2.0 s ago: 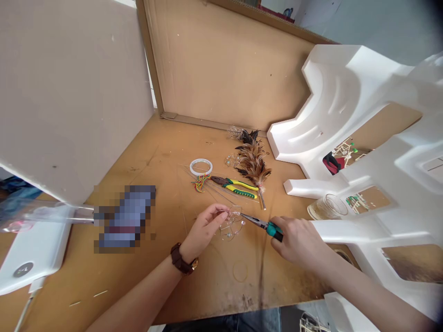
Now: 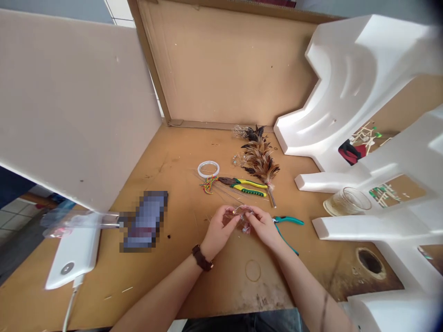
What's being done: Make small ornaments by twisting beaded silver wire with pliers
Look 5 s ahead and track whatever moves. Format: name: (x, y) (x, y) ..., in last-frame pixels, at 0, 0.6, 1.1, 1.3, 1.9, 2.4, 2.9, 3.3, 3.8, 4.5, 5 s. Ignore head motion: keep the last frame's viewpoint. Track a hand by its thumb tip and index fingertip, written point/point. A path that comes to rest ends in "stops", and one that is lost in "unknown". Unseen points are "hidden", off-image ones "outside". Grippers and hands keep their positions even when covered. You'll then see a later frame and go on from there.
beaded silver wire ornament: (243, 219) (238, 225) (242, 221) (242, 221) (241, 230) (244, 230) (246, 226) (246, 230) (239, 226) (244, 227) (243, 227)
left hand: (238, 217)/(235, 212) (234, 219)/(236, 212) (239, 222)/(241, 201) (240, 223)/(244, 203) (238, 222)/(240, 208) (245, 230)/(245, 208) (245, 230)/(246, 207) (243, 227)/(245, 208) (232, 222)/(239, 213) (245, 234)/(247, 209) (251, 248)/(247, 209)
right hand: (245, 213)/(239, 208) (246, 224)/(241, 219) (247, 215)/(246, 218) (245, 218)/(243, 218) (246, 220)/(242, 208) (250, 216)/(243, 211) (250, 216)/(245, 210) (248, 217)/(245, 210) (240, 231)/(236, 212) (244, 221)/(246, 214) (253, 219)/(246, 209)

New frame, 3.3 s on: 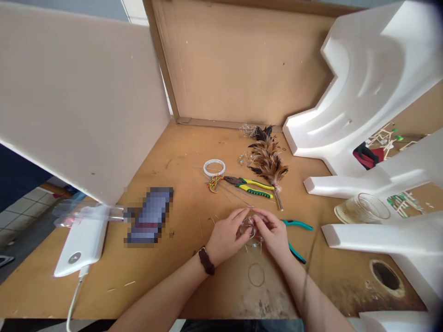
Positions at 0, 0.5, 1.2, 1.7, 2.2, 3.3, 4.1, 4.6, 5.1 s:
left hand: (249, 228)/(252, 209) (237, 222)/(245, 213) (251, 236)/(254, 210) (256, 252)/(254, 210) (252, 242)/(252, 212) (240, 223)/(249, 219) (247, 223)/(249, 221) (246, 221)/(248, 213) (244, 219)/(250, 217)
right hand: (255, 218)/(251, 211) (246, 232)/(242, 212) (251, 222)/(253, 215) (261, 221)/(253, 210) (258, 224)/(257, 209) (262, 232)/(254, 219) (260, 226)/(255, 220) (259, 222)/(255, 214) (261, 218)/(260, 209)

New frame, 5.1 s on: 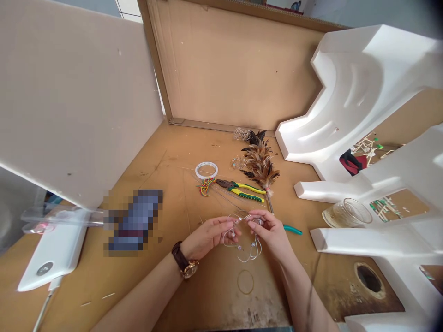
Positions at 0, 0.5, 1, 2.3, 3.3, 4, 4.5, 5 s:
beaded silver wire ornament: (243, 239) (241, 228) (239, 231) (242, 217) (244, 219) (241, 219) stops
left hand: (234, 225)/(239, 222) (233, 224)/(231, 221) (231, 219)/(232, 218) (245, 239)/(243, 234) (233, 221)/(235, 224) (227, 215)/(228, 216) stops
right hand: (250, 224)/(250, 214) (258, 213)/(252, 212) (254, 218)/(252, 221) (259, 216)/(259, 211) (263, 214)/(263, 209) (260, 215)/(258, 211) (258, 214)/(252, 211) (234, 242)/(252, 201)

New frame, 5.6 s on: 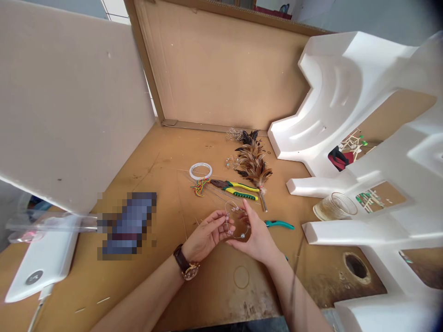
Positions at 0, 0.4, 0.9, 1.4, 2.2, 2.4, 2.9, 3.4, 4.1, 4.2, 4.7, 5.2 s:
beaded silver wire ornament: (237, 222) (235, 227) (237, 229) (235, 226) (225, 234) (224, 235) (224, 235) (224, 235) (231, 233) (233, 223) (232, 218) (227, 225)
short thin silver wire piece: hidden hidden hidden hidden (237, 209) (237, 209) (238, 205) (240, 202) hidden hidden hidden (242, 216)
left hand: (226, 219)/(227, 216) (231, 230)/(229, 202) (242, 254)/(235, 207) (239, 242)/(235, 210) (223, 218)/(224, 213) (216, 212)/(219, 206) (214, 210)/(218, 208) (223, 224)/(225, 222) (228, 223)/(229, 217) (226, 219)/(225, 210) (224, 215)/(224, 209) (226, 218)/(225, 217)

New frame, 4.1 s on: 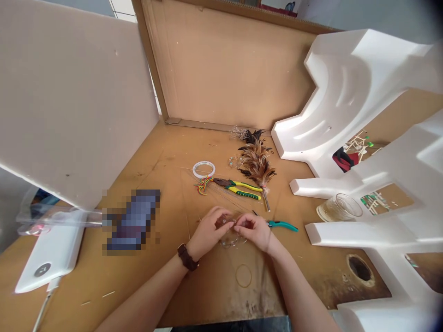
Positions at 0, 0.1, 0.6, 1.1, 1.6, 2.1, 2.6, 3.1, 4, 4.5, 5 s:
beaded silver wire ornament: (234, 231) (236, 222) (236, 216) (231, 224) (229, 234) (231, 236) (231, 238) (232, 237) (232, 236) (235, 238) (234, 240)
short thin silver wire piece: hidden hidden hidden (245, 215) (246, 212) (244, 219) (242, 220) (240, 218) (241, 216) (243, 217) (240, 225)
left hand: (231, 222)/(232, 216) (229, 217)/(228, 209) (227, 213)/(227, 208) (230, 216)/(229, 216) (232, 219)/(230, 222) (234, 224)/(233, 225) (235, 225)/(233, 227) (233, 223)/(235, 229) (230, 230)/(232, 230) (235, 227)/(231, 228) (236, 231)/(234, 232)
right hand: (236, 228)/(239, 229) (240, 220)/(243, 222) (244, 217)/(245, 220) (247, 215)/(251, 216) (248, 214)/(252, 217) (245, 220)/(248, 220) (247, 219)/(248, 221) (244, 220)/(244, 222) (245, 217)/(245, 221) (248, 219)/(246, 221) (243, 228)/(239, 230)

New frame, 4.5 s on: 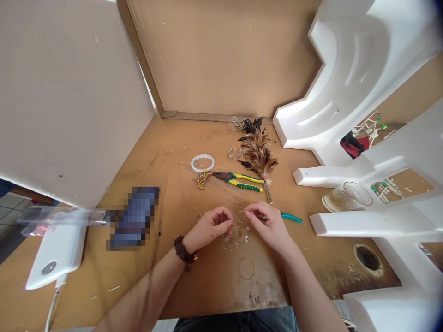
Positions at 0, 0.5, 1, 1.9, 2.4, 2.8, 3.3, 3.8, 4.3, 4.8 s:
short thin silver wire piece: (243, 211) (240, 220) (236, 222) hidden hidden hidden hidden hidden hidden hidden
left hand: (235, 222)/(231, 222) (236, 226)/(235, 226) (228, 220)/(234, 215) (229, 213)/(226, 213) (228, 212)/(230, 216) (228, 214)/(230, 215) (228, 217)/(233, 219) (232, 225)/(239, 224) (232, 226)/(238, 222) (236, 226)/(237, 223)
right hand: (248, 213)/(247, 215) (243, 223)/(239, 225) (242, 224)/(240, 226) (240, 221)/(241, 218) (246, 216)/(244, 217) (246, 216)/(239, 217) (243, 222)/(240, 220) (242, 225)/(238, 223) (243, 224)/(239, 224) (242, 226)/(242, 226)

